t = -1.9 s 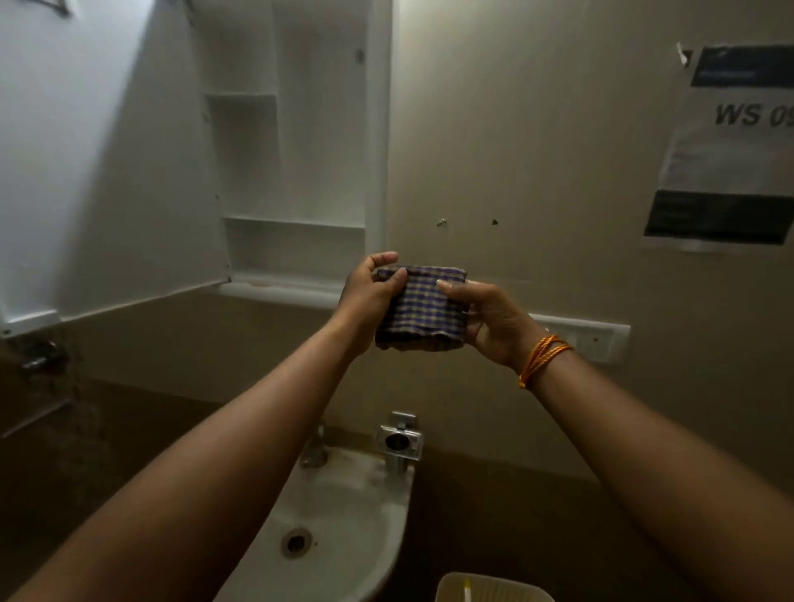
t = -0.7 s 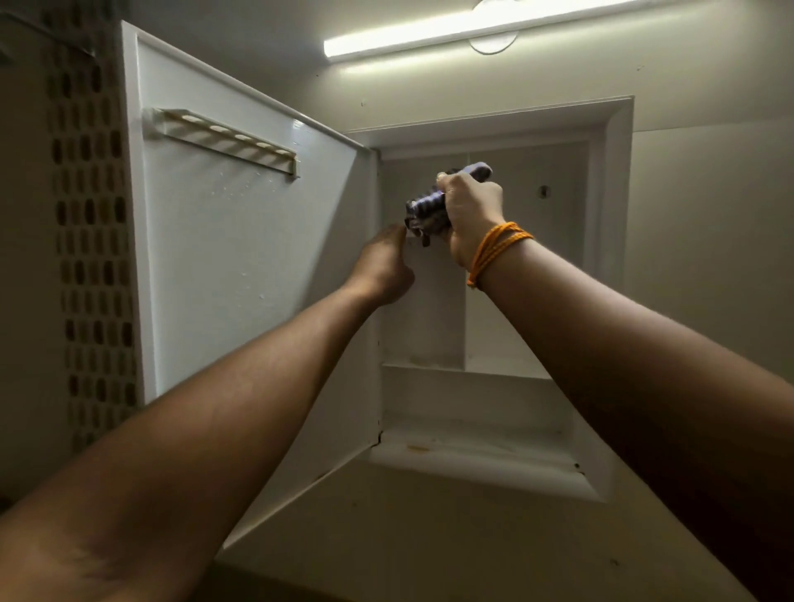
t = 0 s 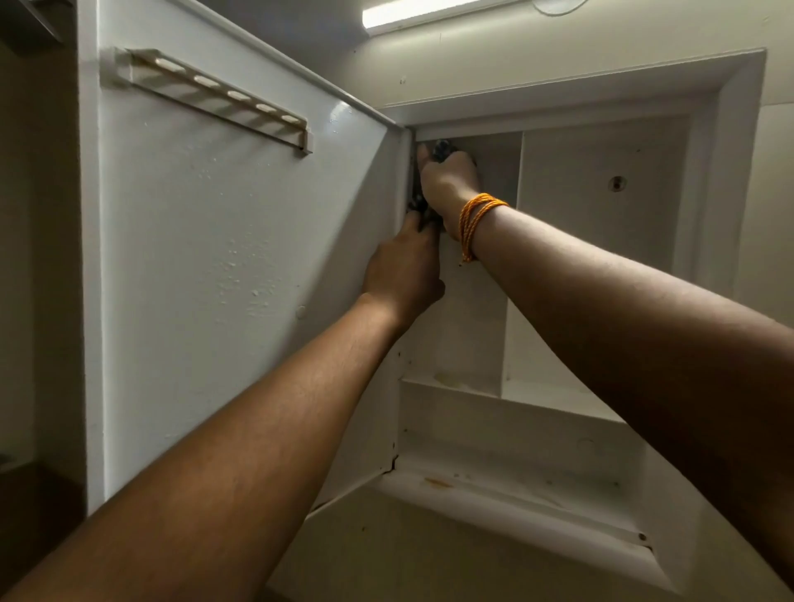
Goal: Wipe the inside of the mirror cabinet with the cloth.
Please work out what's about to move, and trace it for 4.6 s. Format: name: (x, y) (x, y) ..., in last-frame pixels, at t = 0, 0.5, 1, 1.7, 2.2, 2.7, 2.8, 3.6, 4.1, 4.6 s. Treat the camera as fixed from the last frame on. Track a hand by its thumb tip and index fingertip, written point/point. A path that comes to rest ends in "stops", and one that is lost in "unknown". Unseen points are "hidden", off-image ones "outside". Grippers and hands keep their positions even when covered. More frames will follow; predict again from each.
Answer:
purple checkered cloth: (434, 168) (426, 190) (436, 213) (434, 178) (474, 182) (448, 202) (455, 185) (430, 190) (458, 217) (438, 177)
left hand: (424, 279)/(437, 222) (429, 275)/(437, 241) (425, 280)/(434, 232) (416, 273)/(427, 239) (412, 268)/(426, 235) (414, 275)/(426, 239) (414, 274)/(426, 238) (420, 278)/(430, 234) (418, 281)/(427, 231) (423, 276)/(432, 233)
right hand: (421, 149)/(423, 176) (430, 195)/(419, 198) (439, 211)/(446, 224) (477, 196)/(488, 195) (478, 228)/(485, 217) (447, 195)/(463, 178) (455, 190)/(473, 173) (433, 218)/(438, 218) (458, 217)/(470, 212) (450, 156)/(441, 162)

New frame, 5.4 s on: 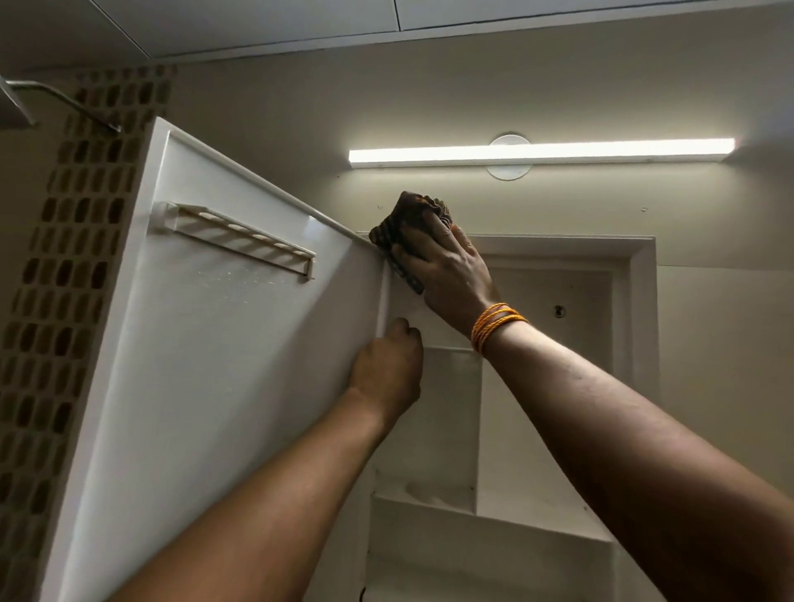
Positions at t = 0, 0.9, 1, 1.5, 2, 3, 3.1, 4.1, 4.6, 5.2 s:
purple checkered cloth: (407, 230) (596, 243) (614, 243) (638, 291) (640, 396) outside outside (520, 334) (496, 314) (490, 456)
left hand: (400, 369)/(405, 345) (401, 358)/(408, 343) (403, 358)/(409, 341) (408, 358)/(410, 337) (407, 362)/(412, 341) (404, 372)/(410, 340) (406, 377)/(410, 342) (416, 391)/(425, 348) (409, 383)/(429, 338) (410, 385)/(428, 337)
right hand: (428, 270)/(404, 253) (601, 270)/(594, 247) (619, 275)/(613, 254) (631, 335)/(630, 311) (639, 441)/(634, 413) outside outside (523, 303)/(507, 312) (477, 292)/(488, 294) (478, 437)/(484, 427)

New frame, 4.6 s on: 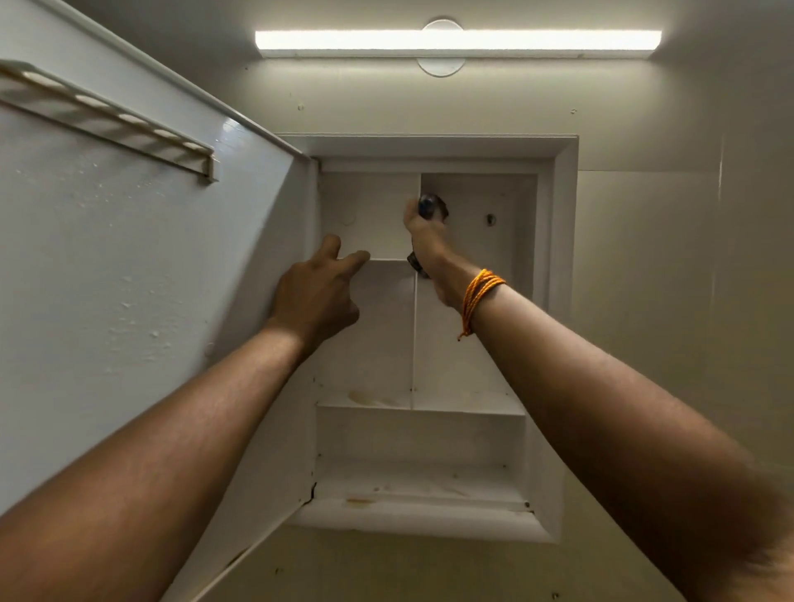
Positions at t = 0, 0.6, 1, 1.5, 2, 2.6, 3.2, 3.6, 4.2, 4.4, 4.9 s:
purple checkered cloth: (428, 223) (424, 359) (460, 308) (482, 205) (449, 184) (475, 204) (504, 233) (508, 219) (496, 359) (468, 370) (513, 240)
right hand: (408, 200)/(421, 204) (413, 343)/(420, 335) (495, 276)/(461, 287) (510, 148)/(493, 169) (463, 127)/(440, 162) (482, 197)/(470, 172) (520, 247)/(520, 236) (503, 278)/(518, 255) (499, 406)/(515, 402) (470, 365)/(479, 365) (492, 234)/(515, 232)

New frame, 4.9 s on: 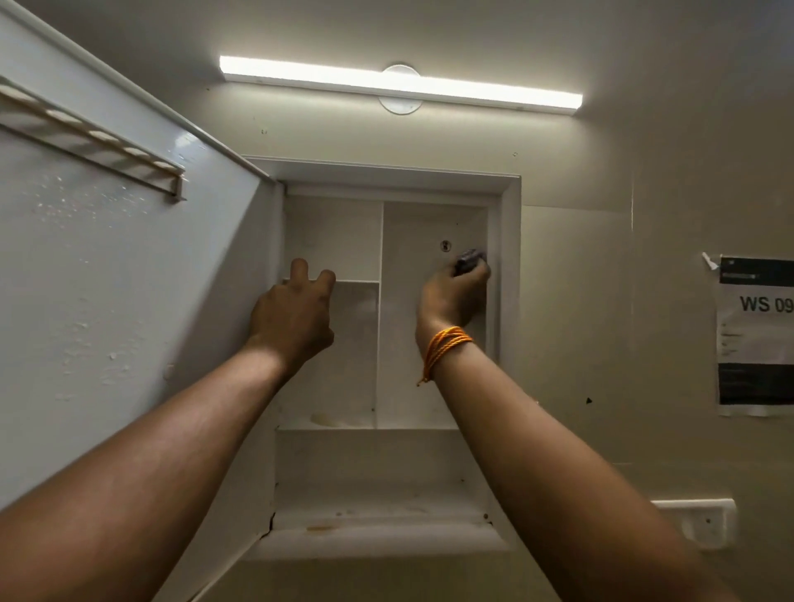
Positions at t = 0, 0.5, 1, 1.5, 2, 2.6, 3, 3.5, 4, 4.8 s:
purple checkered cloth: (468, 264) (442, 257) (411, 248) (414, 305) (436, 332) (429, 362) (437, 377) (392, 385) (395, 404) (466, 399)
left hand: (313, 323)/(323, 282) (312, 322)/(323, 280) (322, 325)/(328, 277) (320, 326)/(324, 282) (323, 336)/(323, 288) (321, 336)/(321, 289) (320, 336)/(320, 288) (325, 337)/(323, 289) (324, 335)/(325, 286) (313, 321)/(323, 282)
right hand: (450, 259)/(469, 257) (411, 274)/(450, 243) (384, 284)/(392, 240) (407, 342)/(397, 308) (410, 367)/(413, 330) (434, 384)/(420, 372) (426, 391)/(430, 391) (396, 380)/(389, 368) (405, 415)/(383, 393) (405, 404)/(413, 401)

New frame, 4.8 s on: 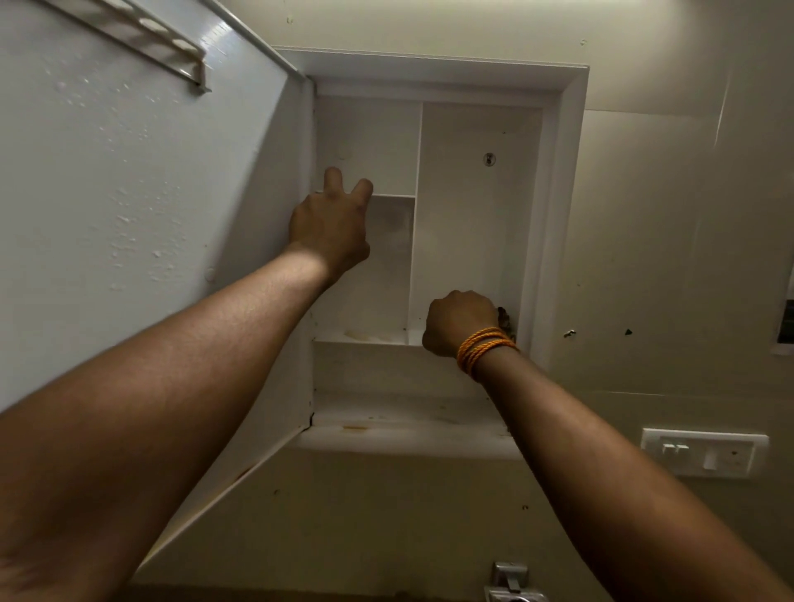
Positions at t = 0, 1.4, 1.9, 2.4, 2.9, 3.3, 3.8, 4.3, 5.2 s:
purple checkered cloth: (499, 321) (463, 279) (435, 321) (431, 326) (359, 239) (323, 252) (326, 313) (333, 271) (328, 238)
left hand: (346, 237)/(356, 195) (343, 230)/(354, 197) (346, 231)/(355, 197) (342, 197)/(354, 182) (322, 184)/(336, 190) (330, 188)/(338, 187) (333, 184)/(340, 184) (332, 184)/(336, 188) (329, 202)/(332, 203)
right hand: (436, 324)/(445, 322) (464, 284)/(458, 275) (443, 314)/(426, 315) (438, 302)/(424, 295) (359, 207)/(353, 210) (311, 227)/(308, 211) (331, 321)/(319, 306) (346, 275)/(341, 272) (363, 226)/(358, 228)

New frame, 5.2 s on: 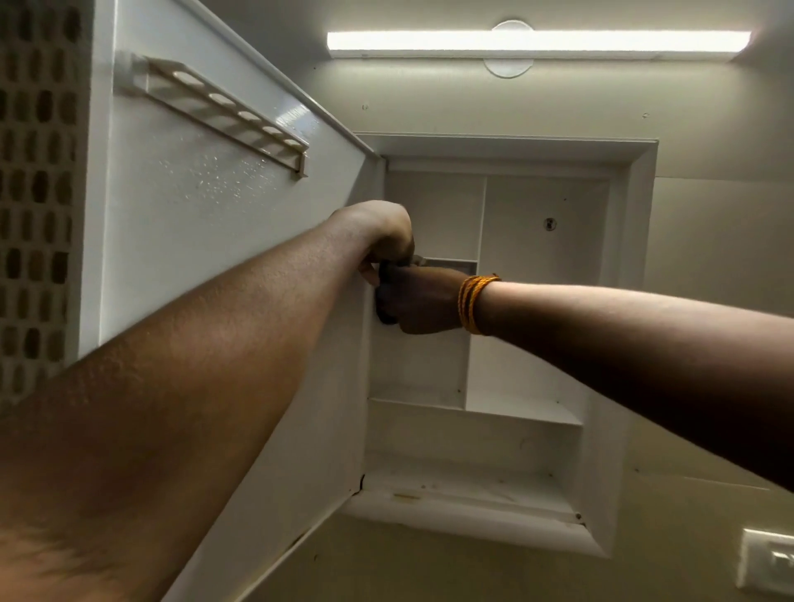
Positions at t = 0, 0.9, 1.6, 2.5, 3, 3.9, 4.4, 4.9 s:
purple checkered cloth: (388, 298) (463, 336) (434, 304) (414, 314) (441, 340) (409, 392) (520, 475) (531, 437)
left hand: (394, 266)/(396, 267) (394, 260)/(398, 252) (396, 263)/(402, 257) (394, 268)/(404, 258) (390, 274)/(402, 265) (388, 295)/(404, 256) (385, 411)/(402, 369) (370, 426)/(394, 388)
right hand: (423, 287)/(417, 288) (425, 384)/(437, 375) (414, 334)/(416, 323) (399, 355)/(379, 326) (419, 367)/(421, 362) (412, 395)/(412, 393) (530, 468)/(534, 460) (578, 424)/(540, 409)

